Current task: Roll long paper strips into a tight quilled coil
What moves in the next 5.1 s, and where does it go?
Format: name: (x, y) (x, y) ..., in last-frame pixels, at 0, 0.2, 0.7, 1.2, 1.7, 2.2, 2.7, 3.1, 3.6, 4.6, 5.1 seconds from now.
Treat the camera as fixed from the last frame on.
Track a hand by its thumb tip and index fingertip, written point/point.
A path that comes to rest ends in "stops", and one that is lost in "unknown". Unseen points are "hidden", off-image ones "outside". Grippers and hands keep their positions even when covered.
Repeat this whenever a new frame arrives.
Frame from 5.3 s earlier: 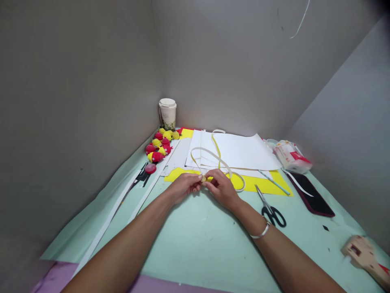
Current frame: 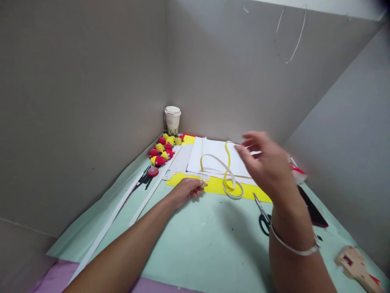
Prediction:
yellow and white paper strip with coiled end: (204, 184) (204, 183) (201, 179) (200, 177) (198, 174) (193, 170) (191, 168) (195, 172) (201, 178) (204, 182) (204, 183)
left hand: (205, 184)/(205, 188) (204, 182)/(206, 185) (202, 176)/(204, 179) (200, 175)/(203, 177) (196, 173)/(198, 173) (191, 169)/(195, 169) (187, 168)/(192, 167) (192, 171)/(195, 171) (200, 176)/(203, 177) (205, 180)/(207, 184) (205, 180)/(205, 185)
right hand: (243, 160)/(244, 149) (232, 170)/(234, 162) (253, 160)/(250, 157) (268, 148)/(267, 149) (227, 173)/(225, 169) (251, 171)/(247, 165) (308, 142)/(318, 136) (255, 140)/(254, 133) (202, 184)/(204, 176) (205, 186)/(205, 183) (205, 187)/(203, 182)

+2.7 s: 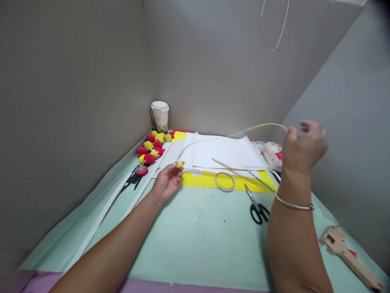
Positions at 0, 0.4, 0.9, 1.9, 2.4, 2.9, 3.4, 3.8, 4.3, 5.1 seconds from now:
yellow and white paper strip with coiled end: (180, 164) (185, 168) (191, 174) (195, 178) stops
left hand: (177, 165)/(181, 163) (182, 168)/(184, 167) (190, 172)/(193, 172) (195, 175)/(197, 179) (195, 176)/(196, 181) stops
right hand: (293, 131)/(302, 124) (242, 132)/(241, 125) (193, 179)/(194, 172) (195, 182)/(195, 179) (196, 183)/(194, 178) (196, 183)/(194, 178) (196, 184)/(193, 179) (196, 183)/(197, 179) (196, 183)/(195, 180) (196, 185)/(193, 180)

